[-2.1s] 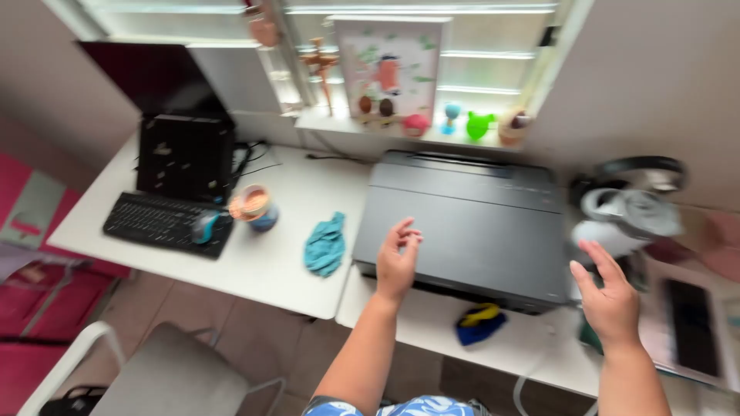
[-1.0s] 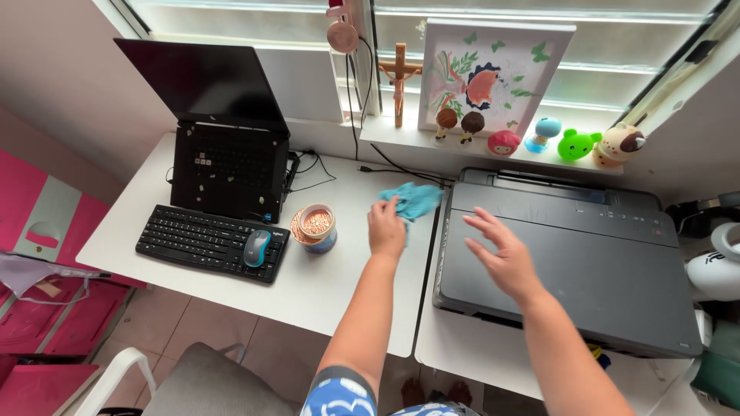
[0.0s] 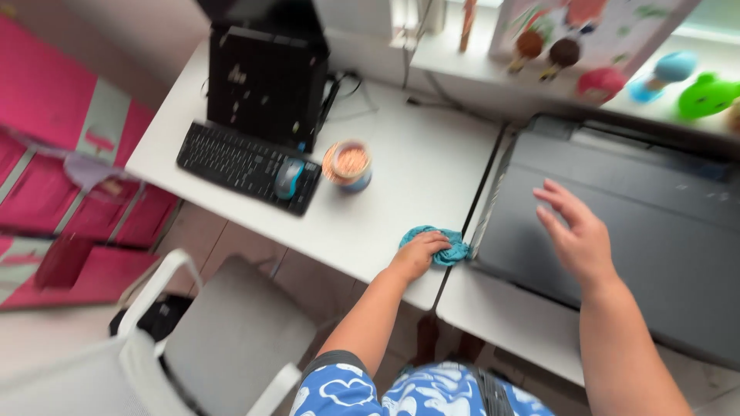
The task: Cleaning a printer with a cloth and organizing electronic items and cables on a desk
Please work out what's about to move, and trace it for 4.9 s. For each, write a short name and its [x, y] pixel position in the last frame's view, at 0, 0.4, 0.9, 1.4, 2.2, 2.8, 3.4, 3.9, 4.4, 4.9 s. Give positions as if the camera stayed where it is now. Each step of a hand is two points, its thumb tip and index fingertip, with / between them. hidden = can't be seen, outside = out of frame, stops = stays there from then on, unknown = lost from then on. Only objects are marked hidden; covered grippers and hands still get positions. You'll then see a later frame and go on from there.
teal cloth: [437, 246] [389, 308] [418, 263] [319, 235] [447, 217] [565, 223] [535, 145] [703, 188] [597, 150] [594, 192]
left hand: [429, 250]/[451, 247] [385, 306]/[402, 305] [437, 273]/[437, 252] [333, 233]/[323, 217] [444, 213]/[436, 195] [503, 215]/[501, 195] [501, 218]/[500, 197] [496, 215]/[496, 195] stops
right hand: [541, 212]/[536, 194] [456, 221]/[450, 205] [462, 233]/[456, 214] [474, 230]/[469, 214] [457, 241]/[458, 215] [536, 223]/[542, 198] [509, 145]/[508, 125] [677, 185]/[680, 161] [566, 145]/[575, 133] [554, 204]/[567, 175]

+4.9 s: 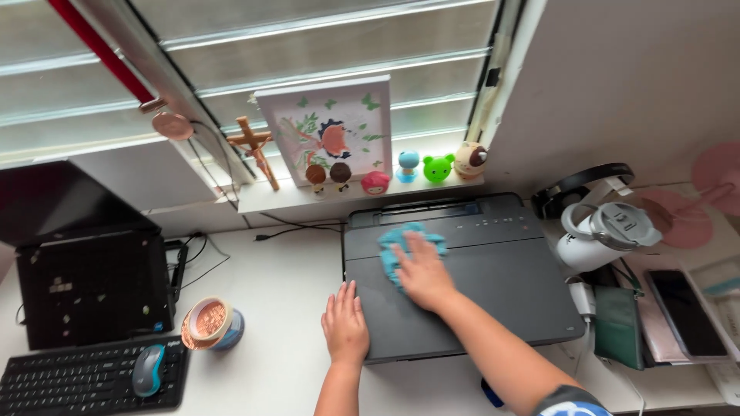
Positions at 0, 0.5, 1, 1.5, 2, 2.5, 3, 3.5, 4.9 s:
teal cloth: [409, 251] [515, 208] [534, 248] [403, 248] [508, 269] [500, 293] [350, 300] [350, 310] [352, 326]
left hand: [356, 302]/[353, 284] [354, 302]/[352, 285] [355, 300]/[353, 283] [357, 303]/[351, 285] [352, 303]/[347, 286] [349, 301]/[344, 286] [302, 321]/[304, 306] [312, 326]/[315, 311] [304, 330]/[308, 316]
right hand: [397, 270]/[393, 244] [500, 209]/[509, 192] [514, 257]/[527, 234] [381, 267]/[388, 240] [493, 280]/[492, 256] [475, 307]/[483, 283] [330, 335]/[323, 311] [342, 344]/[347, 333] [349, 355]/[355, 357]

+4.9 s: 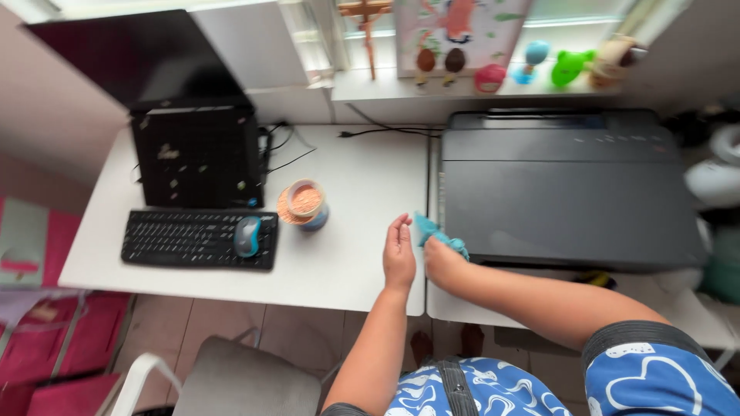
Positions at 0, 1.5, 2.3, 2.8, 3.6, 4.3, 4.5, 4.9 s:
teal cloth: [439, 236] [507, 281] [528, 295] [533, 281] [676, 289] [694, 255] [683, 228] [644, 180]
left hand: [402, 229]/[405, 216] [497, 221]/[498, 209] [498, 220]/[499, 209] [500, 224]/[502, 213] [500, 229]/[502, 218] [504, 224]/[507, 214] [511, 213]/[513, 202] [516, 211]/[513, 200]
right hand: [434, 262]/[439, 264] [476, 269]/[478, 261] [543, 283]/[535, 281] [555, 270]/[543, 260] [702, 273]/[674, 261] [707, 211]/[697, 218] [699, 180]/[679, 200] [677, 141]/[668, 155]

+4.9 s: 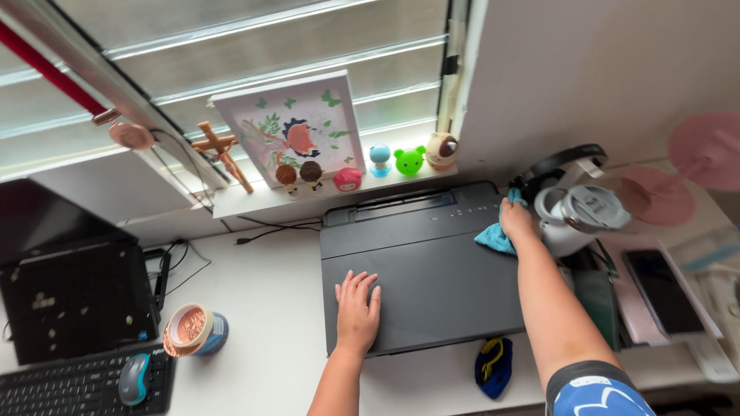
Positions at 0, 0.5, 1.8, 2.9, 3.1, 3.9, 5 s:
teal cloth: [498, 231] [488, 208] [396, 233] [440, 228] [435, 251] [409, 289] [341, 266]
left hand: [377, 290]/[377, 278] [378, 289]/[375, 277] [336, 285]/[321, 267] [308, 300]/[307, 294] [323, 319]/[329, 320] [330, 344]/[344, 343] [267, 352]/[274, 338]
right hand: [507, 196]/[512, 206] [445, 198]/[462, 196] [360, 260]/[353, 239] [409, 245]/[414, 221] [409, 269]/[399, 252] [389, 300]/[377, 291] [324, 259]/[340, 246]

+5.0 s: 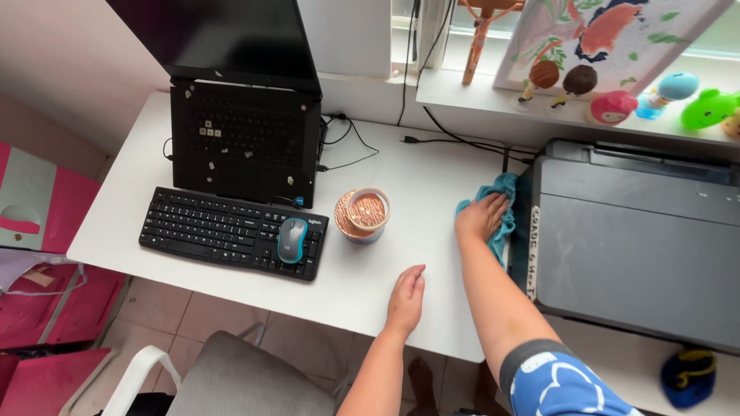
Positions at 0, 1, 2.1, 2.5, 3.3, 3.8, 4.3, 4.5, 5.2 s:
teal cloth: [491, 215] [515, 164] [457, 284] [457, 317] [473, 285] [471, 281] [500, 286] [491, 280] [402, 225]
blue candle jar with copper lid: [362, 215] [362, 215] [362, 215] [355, 225] [360, 229] [434, 192] [493, 164] [491, 157] [480, 171]
left hand: [420, 279]/[424, 266] [420, 276]/[426, 265] [406, 275]/[396, 262] [375, 239]/[361, 226] [390, 241]/[357, 226] [460, 211]/[423, 181] [509, 184]/[478, 161] [508, 175]/[479, 145] [354, 261]/[351, 246]
right hand: [473, 200]/[498, 193] [498, 151]/[528, 151] [420, 288]/[412, 271] [445, 285]/[437, 271] [436, 305]/[436, 276] [436, 306]/[435, 275] [439, 303]/[444, 272] [441, 295]/[445, 265] [376, 237]/[374, 219]

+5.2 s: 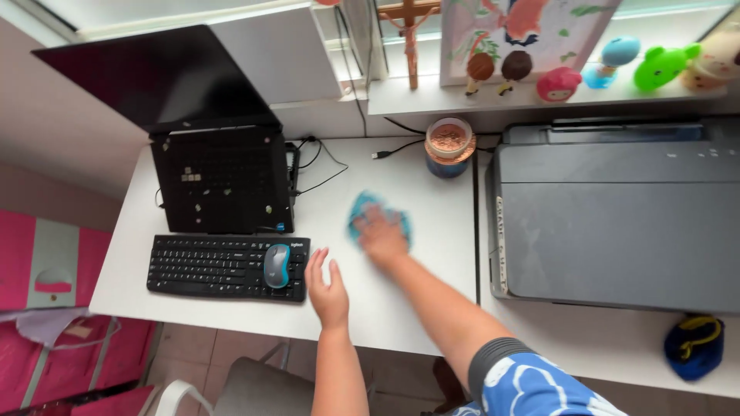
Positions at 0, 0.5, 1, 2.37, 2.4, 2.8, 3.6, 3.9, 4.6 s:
teal cloth: [378, 222] [427, 323] [532, 358] [698, 372] [694, 371] outside stops
navy and yellow fabric pouch: [694, 346] [694, 346] [694, 346] [608, 343] [604, 341] [613, 349] [616, 362] stops
left hand: [332, 263]/[326, 249] [402, 278]/[407, 268] [498, 315]/[507, 311] [579, 359]/[587, 354] [575, 359]/[583, 354] [603, 369]/[607, 358] outside outside outside
right hand: [359, 236]/[355, 220] [419, 336]/[398, 327] [514, 358]/[496, 353] [674, 370]/[647, 346] [677, 368]/[649, 345] outside outside outside outside

